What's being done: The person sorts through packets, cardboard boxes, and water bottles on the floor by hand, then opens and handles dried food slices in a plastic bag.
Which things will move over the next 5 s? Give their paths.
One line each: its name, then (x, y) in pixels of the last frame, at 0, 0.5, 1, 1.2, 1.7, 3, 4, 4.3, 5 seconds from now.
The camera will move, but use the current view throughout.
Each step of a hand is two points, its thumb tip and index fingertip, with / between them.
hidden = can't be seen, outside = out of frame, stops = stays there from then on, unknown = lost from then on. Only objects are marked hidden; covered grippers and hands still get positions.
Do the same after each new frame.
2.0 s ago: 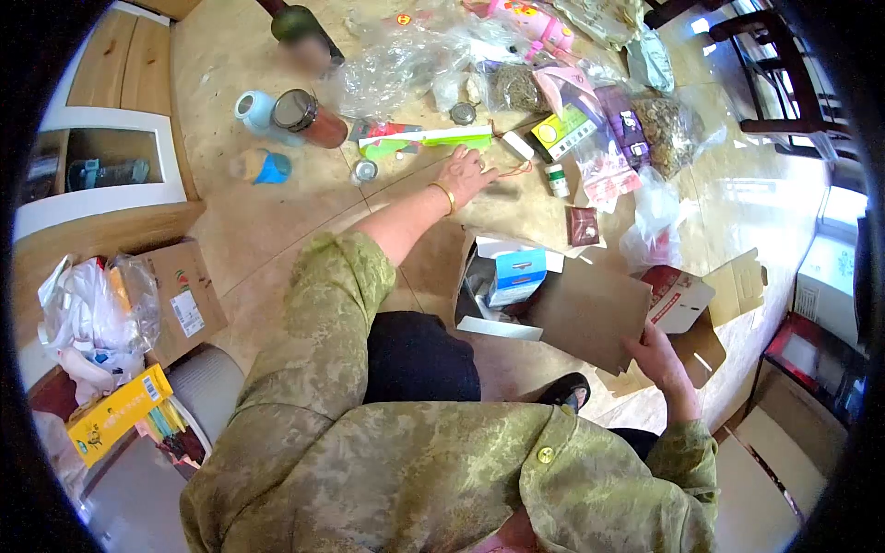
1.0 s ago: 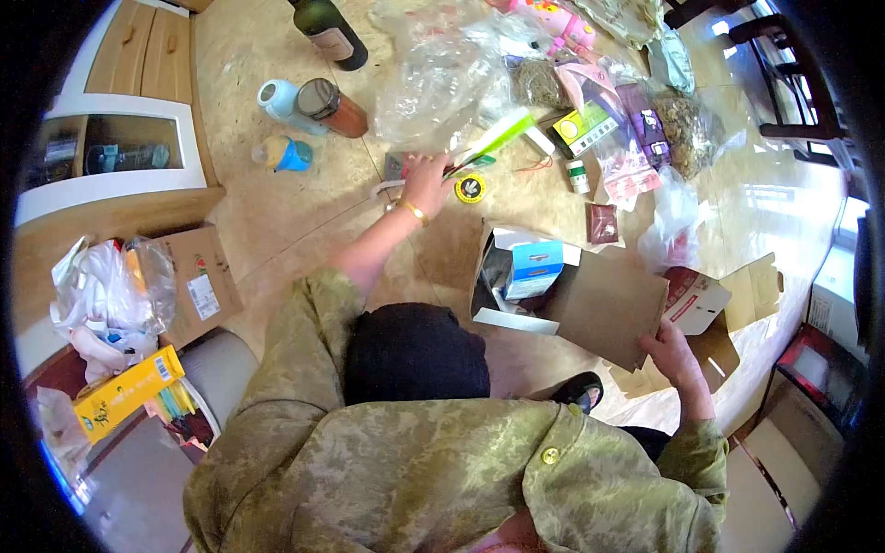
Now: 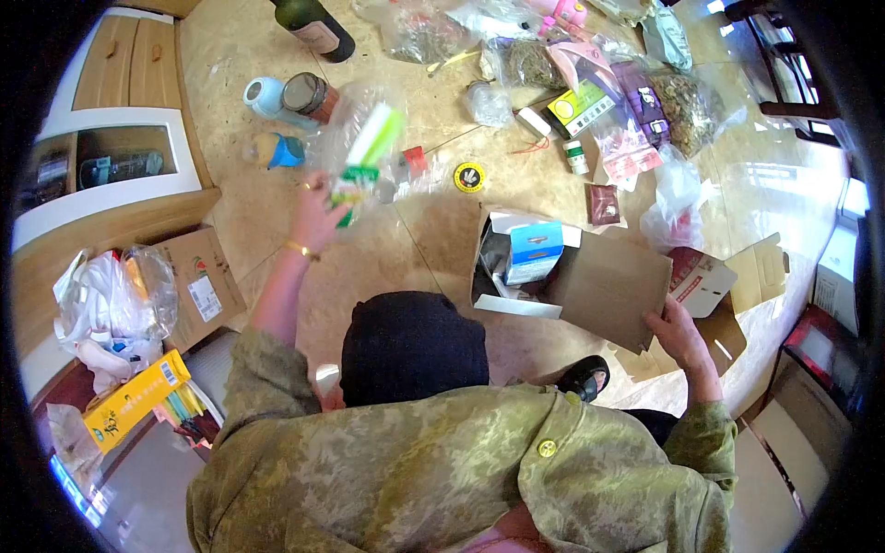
white cardboard box with brown lid flap: (548, 271) (548, 269) (550, 269) (549, 273) (550, 273) (538, 258) (535, 251) (534, 250) (508, 232)
long green and white packaging: (362, 166) (408, 188) (424, 169) (465, 144) (509, 191) (560, 271) (531, 273) (531, 273) (513, 255)
large clear plastic wrapper: (353, 131) (363, 160) (368, 141) (407, 123) (489, 151) (548, 225) (553, 228) (553, 228) hidden
small clear plastic wrapper: hidden (411, 248) (411, 248) (411, 248) (411, 248) (411, 248) (411, 248) (388, 198) (545, 213)
left hand: (344, 196)/(334, 181) (385, 223)/(383, 197) (388, 183)/(394, 162) (420, 169)/(421, 155) (471, 181)/(470, 170) (513, 281)/(503, 265) (446, 168)/(454, 152) (392, 204)/(386, 191) (496, 221)/(502, 217)
right hand: (646, 315)/(643, 297) (648, 315)/(644, 300) (648, 309)/(644, 289) (649, 315)/(644, 295) (647, 317)/(645, 295) (620, 316)/(613, 301) (619, 316)/(613, 310) (616, 316)/(612, 310) (617, 255)/(582, 262)

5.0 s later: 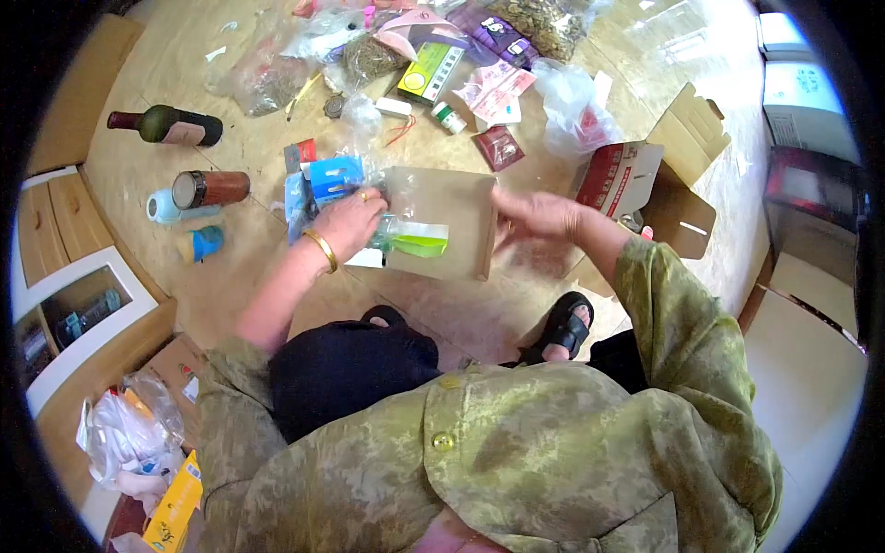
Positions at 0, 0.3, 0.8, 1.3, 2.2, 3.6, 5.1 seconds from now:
white cardboard box with brown lid flap: (394, 221) (373, 220) stops
long green and white packaging: (408, 241) (380, 212) (373, 210) (374, 229) stops
dark red tea sachet: (498, 147) (494, 142) (507, 143) (510, 151) (428, 97) (437, 114) (257, 552)
left hand: (376, 218)/(381, 210) (372, 226)/(369, 227) (365, 229)/(363, 224) (410, 197)/(409, 169) (413, 124)/(416, 100) (429, 143)/(429, 123) (265, 547)/outside
right hand: (493, 190)/(475, 214) (488, 180)/(479, 157) (509, 176)/(515, 151) (519, 160)/(519, 150) (474, 98)/(459, 109) (447, 140)/(437, 133) outside

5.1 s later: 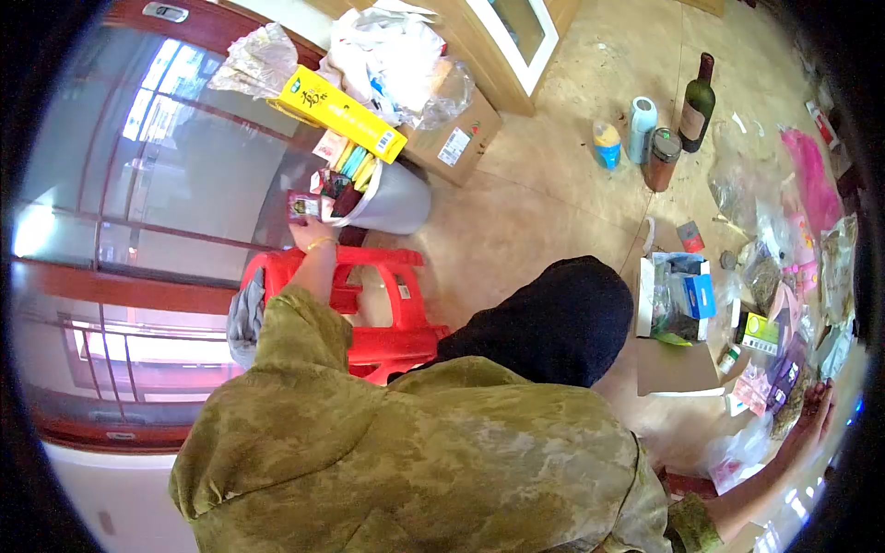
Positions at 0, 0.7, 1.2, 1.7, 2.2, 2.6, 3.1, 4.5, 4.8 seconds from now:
white cardboard box with brown lid flap: (675, 311) (675, 311) (675, 311) (674, 313) (668, 303) (668, 289) (675, 298) (714, 371) (714, 371)
translucent white plastic bag: (740, 453) (740, 453) (740, 453) (740, 453) (738, 454) (734, 444) (764, 442) (767, 334) (788, 356)
long white paper receipt: (751, 475) (751, 475) (751, 475) (751, 475) (751, 475) (733, 479) (742, 429) (739, 417) hidden
left hand: (308, 215)/(296, 217) (335, 193)/(328, 191) (412, 195)/(414, 180) (657, 287)/(664, 258) (651, 281)/(672, 253) (650, 269)/(678, 240) (662, 279)/(685, 246) (775, 302)/(772, 321) (776, 294)/(778, 296)
right hand: (825, 401)/(826, 383) (802, 376)/(799, 369) (769, 441)/(768, 439) (673, 451)/(677, 449) (706, 459)/(707, 460) (720, 446)/(740, 450) (757, 465)/(760, 456) (803, 406)/(810, 395) (824, 433)/(829, 425)

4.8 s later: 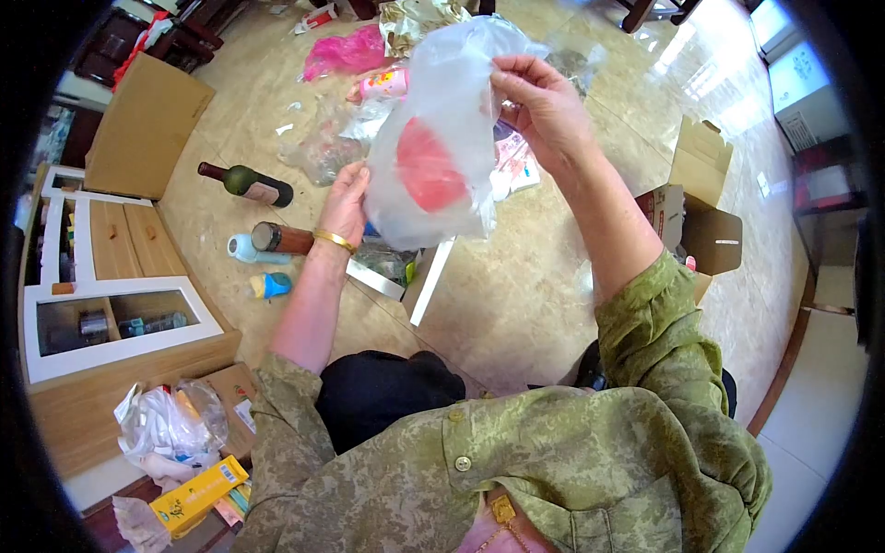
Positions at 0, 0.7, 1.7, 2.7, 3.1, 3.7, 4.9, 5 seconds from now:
translucent white plastic bag: (436, 138) (367, 152) (409, 179) (405, 166) (417, 130) (439, 119) (305, 144) (325, 148)
long white paper receipt: hidden hidden (545, 201) (488, 219) hidden hidden hidden hidden
left hand: (362, 166)/(373, 157) (343, 148)/(362, 132) (356, 177)/(355, 164) (435, 168)/(428, 155) (468, 150)/(457, 134) (360, 126)/(357, 117) (266, 132)/(264, 130) (297, 135)/(293, 134)
right hand: (497, 73)/(492, 66) (443, 179)/(436, 168) (499, 167)/(491, 158) (457, 174)/(453, 145) (477, 149)/(467, 150) (433, 145)/(432, 139) (511, 119)/(508, 92) (509, 125)/(502, 93)

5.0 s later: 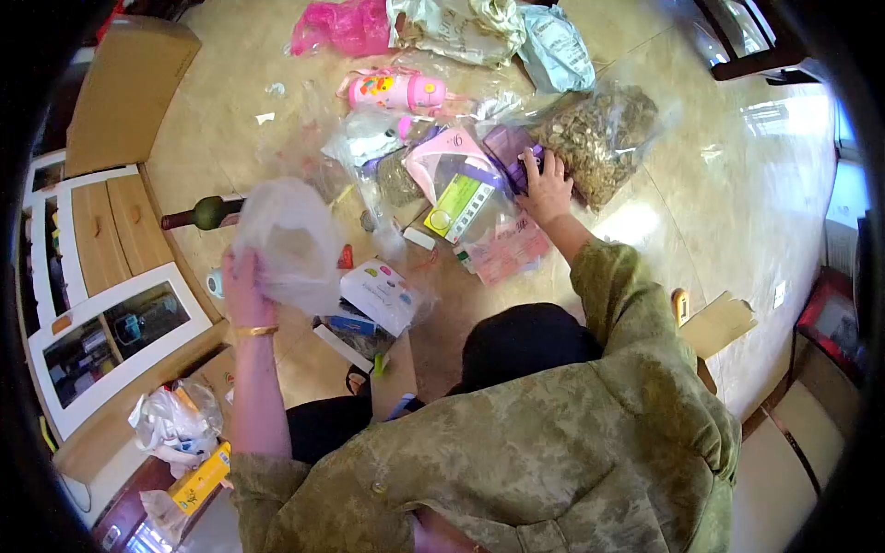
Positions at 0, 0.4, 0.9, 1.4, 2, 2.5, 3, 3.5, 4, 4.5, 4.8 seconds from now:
translucent white plastic bag: (288, 246) (348, 244) (371, 249) (350, 235) stops
purple water bottle with strap: (517, 158) (547, 143) (631, 80) (344, 135) (273, 215) (169, 435) (256, 409) (262, 408) (270, 407) (262, 412) (256, 416)
pink water bottle with strap: (396, 91) (396, 91) (396, 91) (396, 91) (389, 93) (397, 90) (415, 75) (417, 97) (390, 96) (302, 179) (219, 348)
left hand: (250, 251)/(246, 239) (311, 236)/(306, 227) (339, 236)/(332, 224) (373, 197)/(376, 165) (219, 259)/(258, 255) (153, 439)/(154, 429) (250, 415)/(257, 418) (254, 414)/(258, 412) (261, 417)/(255, 415) (222, 371)/(208, 358) (252, 374)/(210, 316)
right hand: (526, 195)/(529, 151) (539, 161)/(557, 118) (680, 62)/(647, 43) (349, 148)/(386, 91) (422, 112)/(435, 86) (444, 99)/(447, 74) (448, 96)/(455, 69) (434, 115)/(453, 93) (403, 88)/(411, 93) (321, 148)/(347, 134) (214, 351)/(214, 313)

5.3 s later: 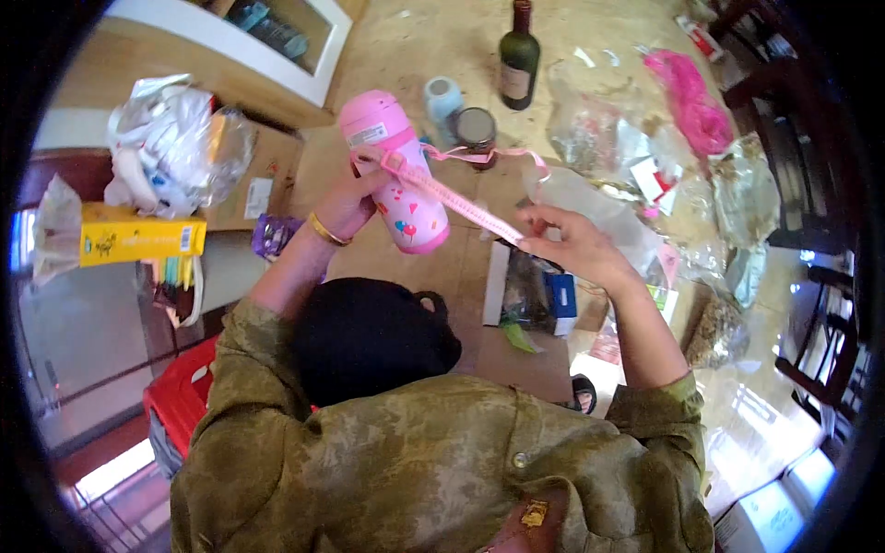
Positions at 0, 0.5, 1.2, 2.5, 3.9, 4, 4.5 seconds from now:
translucent white plastic bag: (602, 210) (602, 210) (602, 210) (674, 199) (569, 180) (584, 192) (627, 211)
pink water bottle with strap: (394, 173) (322, 172) (305, 185) hidden hidden hidden hidden
pink and clear packaging bag: (650, 304) (650, 304) (650, 304) (650, 304) (697, 253) (662, 235) (575, 263)
left hand: (390, 177)/(398, 151) (327, 156)/(300, 156) (318, 175)/(281, 186) (623, 199)/(620, 182) (570, 183)/(561, 169) (584, 194)/(575, 184) (618, 239)/(617, 230)
right hand: (526, 246)/(521, 215) (444, 298)/(426, 277) (602, 201)/(604, 188) (698, 224)/(688, 229) (706, 268)/(708, 257) (676, 249)/(677, 235) (591, 239)/(597, 219)

